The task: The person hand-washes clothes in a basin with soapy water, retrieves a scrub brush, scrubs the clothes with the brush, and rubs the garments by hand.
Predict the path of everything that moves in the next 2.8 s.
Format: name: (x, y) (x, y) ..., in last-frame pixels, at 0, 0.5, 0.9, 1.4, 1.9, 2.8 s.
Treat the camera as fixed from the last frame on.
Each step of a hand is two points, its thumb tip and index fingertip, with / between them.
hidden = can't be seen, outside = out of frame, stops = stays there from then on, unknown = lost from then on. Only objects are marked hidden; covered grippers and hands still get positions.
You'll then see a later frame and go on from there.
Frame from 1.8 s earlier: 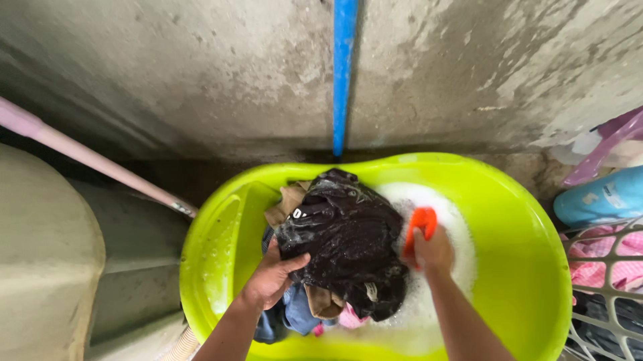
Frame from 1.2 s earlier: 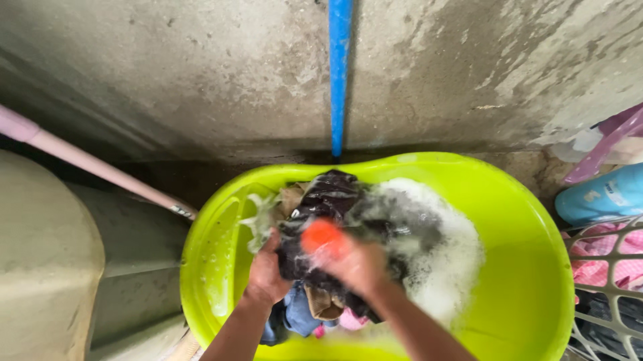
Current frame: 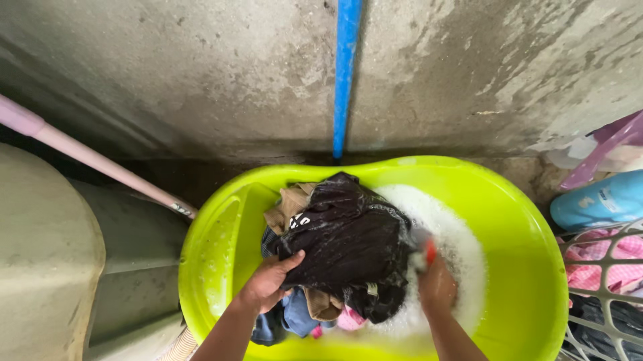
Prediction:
black garment: (344, 244) (340, 245) (338, 247) (337, 246) (351, 228) (345, 228)
orange scrub brush: (429, 253) (390, 221) (386, 221) (389, 228) (319, 244) (326, 265)
left hand: (299, 253)/(303, 252) (279, 232)/(291, 231) (278, 237)/(303, 240) (288, 238)/(310, 239) (279, 234)/(298, 236) (279, 233)/(304, 238)
right hand: (408, 256)/(424, 254) (376, 225)/(372, 223) (386, 229)/(391, 224) (375, 245)/(384, 229) (318, 263)/(333, 239) (328, 268)/(330, 256)

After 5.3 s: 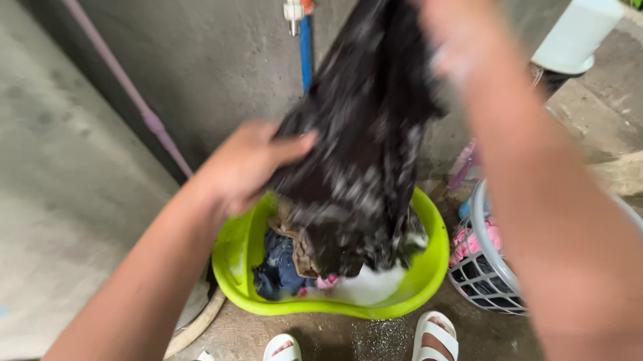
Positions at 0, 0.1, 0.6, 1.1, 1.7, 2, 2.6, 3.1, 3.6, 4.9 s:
black garment: (354, 150) (326, 197) (305, 252) (302, 258) (294, 254) (291, 262) (301, 258) (306, 260) stops
orange scrub brush: hidden hidden (368, 226) (353, 227) (333, 228) (300, 243) (360, 238) (363, 241) (365, 255) (331, 248)
left hand: (306, 145)/(312, 146) (272, 193)/(278, 199) (247, 260)/(236, 259) (253, 256)/(243, 255) (241, 259)/(235, 260) (238, 262)/(235, 260) (238, 264)/(237, 260) (238, 268)/(236, 266) stops

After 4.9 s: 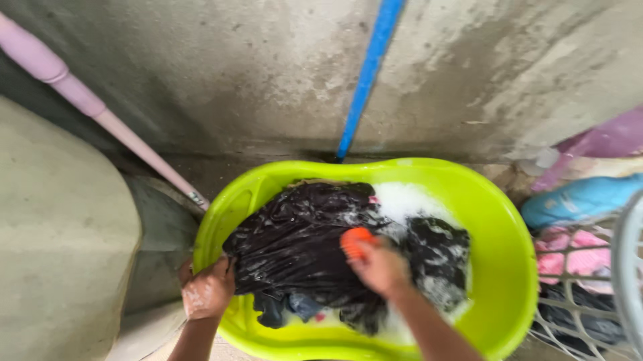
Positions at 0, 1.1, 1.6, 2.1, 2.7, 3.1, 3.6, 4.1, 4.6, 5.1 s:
black garment: (323, 251) (353, 261) (317, 262) (339, 245) (343, 245) (341, 246) (338, 248) (338, 242) (341, 252) (411, 242)
orange scrub brush: (358, 244) (473, 227) (417, 243) (301, 231) (269, 227) (265, 233) (274, 261) (296, 261) (450, 261) (531, 351)
left hand: (231, 262)/(226, 263) (342, 300)/(337, 284) (251, 256)/(230, 253) (249, 249)/(236, 266) (250, 254)/(238, 264) (247, 249)/(239, 263) (247, 247)/(238, 261) (245, 248)/(235, 263) (283, 250)/(275, 248) (470, 141)/(502, 191)
right hand: (353, 258)/(354, 244) (444, 224)/(466, 198) (409, 251)/(424, 237) (312, 234)/(298, 240) (276, 250)/(279, 229) (285, 244)/(297, 220) (296, 279)/(304, 253) (310, 270)/(326, 246) (412, 266)/(416, 259) (416, 264)/(413, 250)

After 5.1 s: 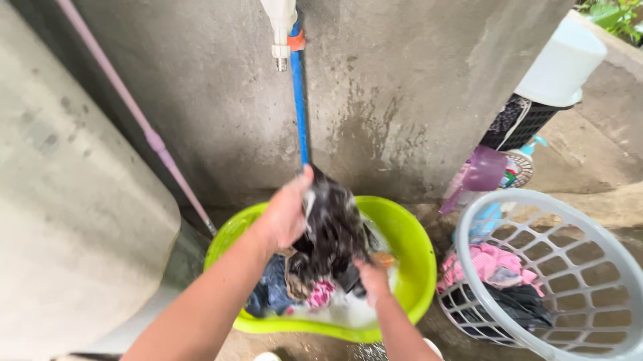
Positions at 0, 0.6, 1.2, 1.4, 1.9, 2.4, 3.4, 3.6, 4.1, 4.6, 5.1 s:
black garment: (332, 231) (335, 217) (344, 240) (337, 231) (330, 219) (351, 245) (331, 238) (333, 224) (319, 231) (313, 236) (319, 237)
left hand: (312, 167)/(334, 186) (250, 141)/(322, 157) (339, 227)/(345, 235) (331, 210)/(344, 221) (261, 176)/(305, 183) (345, 220)/(353, 218) (325, 219)/(337, 217) (283, 190)/(328, 200) (334, 219)/(335, 212) (306, 197)/(326, 211) (331, 211)/(338, 217)
right hand: (357, 260)/(358, 252) (390, 249)/(389, 242) (351, 213)/(355, 216) (331, 226)/(338, 222) (386, 215)/(385, 215) (348, 204)/(354, 206) (339, 211)/(341, 215) (379, 184)/(379, 195) (341, 214)/(354, 196) (303, 231)/(317, 218) (315, 222)/(314, 231)

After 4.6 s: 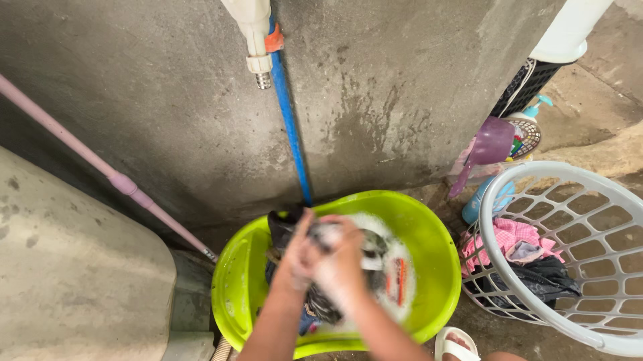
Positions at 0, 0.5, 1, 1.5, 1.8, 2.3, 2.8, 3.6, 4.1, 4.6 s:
black garment: (323, 251) (330, 250) (321, 226) (325, 243) (342, 237) (340, 239) (331, 248) (337, 244) (348, 244) (352, 256)
left hand: (308, 206)/(333, 218) (337, 216)/(346, 221) (240, 191)/(317, 175) (311, 212)/(330, 217) (337, 216)/(346, 216) (321, 181)/(334, 189) (323, 214)/(346, 216) (289, 200)/(312, 203) (351, 216)/(361, 216) (331, 193)/(359, 203)
right hand: (311, 247)/(325, 229) (325, 239)/(325, 248) (349, 258)/(363, 238) (311, 253)/(323, 250) (355, 208)/(357, 221) (340, 252)/(363, 214) (334, 235)/(328, 219) (367, 226)/(372, 217) (369, 213)/(369, 211) (350, 219)/(352, 212)

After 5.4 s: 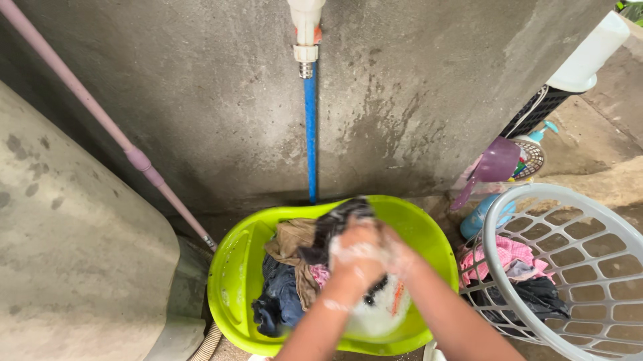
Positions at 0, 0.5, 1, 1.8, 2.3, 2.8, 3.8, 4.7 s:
black garment: (342, 231) (373, 243) (350, 246) (362, 257) (370, 255) (402, 170) (370, 244) (340, 234)
left hand: (380, 239)/(371, 230) (407, 246)/(394, 227) (307, 195)/(314, 177) (344, 219)/(356, 222) (345, 202)/(375, 219) (345, 220)/(324, 195) (438, 276)/(424, 241) (293, 194)/(311, 201)
right hand: (356, 238)/(347, 236) (352, 226)/(342, 228) (372, 236)/(374, 227) (349, 223)/(354, 226) (394, 172)/(388, 191) outside/(535, 41) (362, 237)/(355, 239) (373, 222)/(369, 209)

